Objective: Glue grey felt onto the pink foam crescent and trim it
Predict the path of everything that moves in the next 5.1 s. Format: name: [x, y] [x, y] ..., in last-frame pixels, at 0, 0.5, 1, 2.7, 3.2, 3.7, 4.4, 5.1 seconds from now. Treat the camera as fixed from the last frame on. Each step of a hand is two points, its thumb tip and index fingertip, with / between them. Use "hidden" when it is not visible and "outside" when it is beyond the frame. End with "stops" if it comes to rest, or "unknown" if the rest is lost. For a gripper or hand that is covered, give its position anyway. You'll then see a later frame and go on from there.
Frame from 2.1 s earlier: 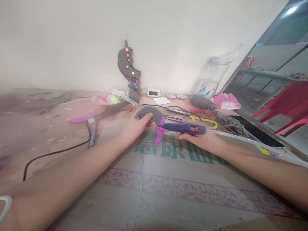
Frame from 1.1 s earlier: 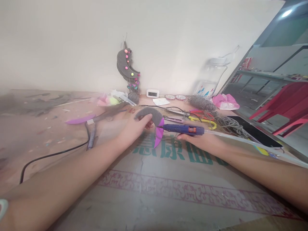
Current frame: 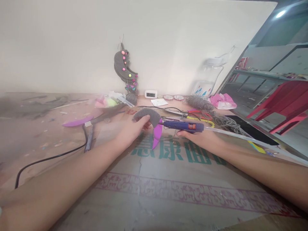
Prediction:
blue hot glue gun: [184, 126] [185, 124] [186, 123] hidden [169, 104] [168, 94] [169, 98] [172, 98]
left hand: [150, 116]/[150, 122] [150, 116]/[150, 122] [151, 116]/[150, 122] [153, 116]/[151, 127] stops

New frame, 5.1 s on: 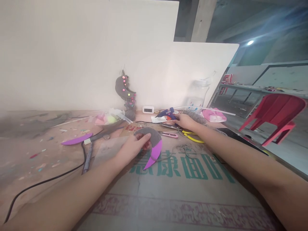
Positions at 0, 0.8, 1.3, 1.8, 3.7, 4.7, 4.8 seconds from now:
right hand: [173, 121]/[172, 119] [165, 146]/[165, 145] [163, 159]/[163, 162] [179, 116]/[180, 118] [172, 124]/[170, 118] [169, 142]/[167, 144] [169, 140]/[166, 137]

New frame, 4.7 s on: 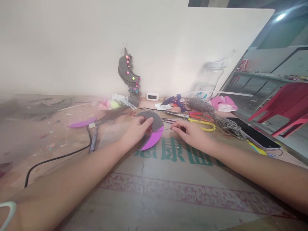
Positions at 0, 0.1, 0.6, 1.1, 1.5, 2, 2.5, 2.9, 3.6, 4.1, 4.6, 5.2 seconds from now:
pink foam crescent partly wrapped in grey yarn: [157, 124] [157, 125] [158, 125] [156, 123] [159, 126] [161, 128] [162, 130] [163, 130] [166, 122] stops
left hand: [153, 118]/[150, 129] [153, 118]/[150, 128] [154, 118]/[152, 128] [153, 116]/[149, 126] [155, 119]/[151, 130] [158, 122]/[153, 134] [159, 122]/[154, 134] [160, 123]/[154, 135] [164, 137]/[169, 128] [162, 134]/[167, 126] [162, 136]/[168, 128] [170, 135]/[168, 131]
right hand: [174, 128]/[172, 131] [174, 127]/[171, 124] [172, 127]/[167, 120] [166, 145]/[162, 138] [169, 131]/[171, 134] [170, 129]/[171, 132] [171, 129]/[170, 134] [169, 128]/[169, 131] [174, 121]/[177, 129] [172, 126]/[169, 125] [175, 123]/[172, 122] [172, 127]/[174, 133]

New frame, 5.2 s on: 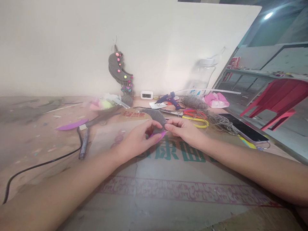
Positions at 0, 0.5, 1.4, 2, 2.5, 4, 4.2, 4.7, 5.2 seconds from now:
left hand: [163, 134]/[162, 130] [158, 130]/[159, 126] [158, 130]/[157, 125] [158, 132]/[158, 127] [158, 131]/[157, 127] [160, 136]/[161, 127] [161, 136]/[161, 127] [159, 134]/[159, 126] [155, 123]/[153, 129]
right hand: [165, 125]/[168, 131] [164, 126]/[168, 132] [162, 130]/[162, 131] [163, 129]/[164, 133] [165, 124]/[165, 132] [161, 133]/[166, 136] [161, 132]/[167, 136] [165, 123]/[165, 127] [165, 122]/[168, 127]

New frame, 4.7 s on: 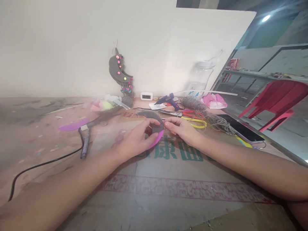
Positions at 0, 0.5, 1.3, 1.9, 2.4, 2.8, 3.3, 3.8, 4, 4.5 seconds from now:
pink foam crescent partly wrapped in grey yarn: [158, 123] [159, 123] [156, 124] [155, 122] [154, 118] [158, 118] [160, 115] [157, 126] [152, 122] [146, 116]
left hand: [158, 134]/[159, 126] [154, 123]/[152, 130] [153, 122]/[150, 131] [152, 122]/[148, 130] [149, 118]/[147, 127] [152, 120]/[148, 129] [155, 125]/[151, 136] [152, 121]/[158, 125] [153, 123]/[152, 133] [147, 118]/[145, 122]
right hand: [164, 123]/[164, 127] [164, 123]/[167, 127] [164, 120]/[162, 124] [166, 120]/[165, 120] [163, 129]/[164, 135] [163, 128]/[166, 135] [166, 124]/[168, 127] [168, 131]/[168, 136] [166, 132]/[164, 133] [170, 118]/[168, 117]

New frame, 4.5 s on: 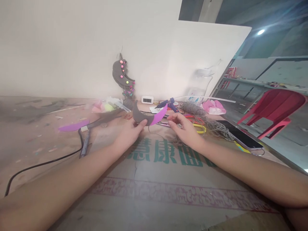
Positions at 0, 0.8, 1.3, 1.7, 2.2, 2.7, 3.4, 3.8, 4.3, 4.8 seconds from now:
pink foam crescent partly wrapped in grey yarn: [146, 119] [152, 124] stops
blue hot glue gun: [168, 104] [169, 104] [169, 100] [187, 101] [180, 132] [177, 136] stops
left hand: [148, 121]/[145, 125] [149, 123]/[146, 131] [149, 123]/[146, 131] [147, 121]/[144, 129] [148, 122]/[144, 130] stops
right hand: [170, 122]/[168, 121] [177, 112]/[177, 101] [169, 106]/[172, 104] [180, 110]/[178, 111] [175, 137]/[175, 135] [170, 141]/[178, 140] [169, 142]/[178, 141] [169, 142]/[179, 141] [170, 141]/[178, 141] [171, 139]/[178, 139]

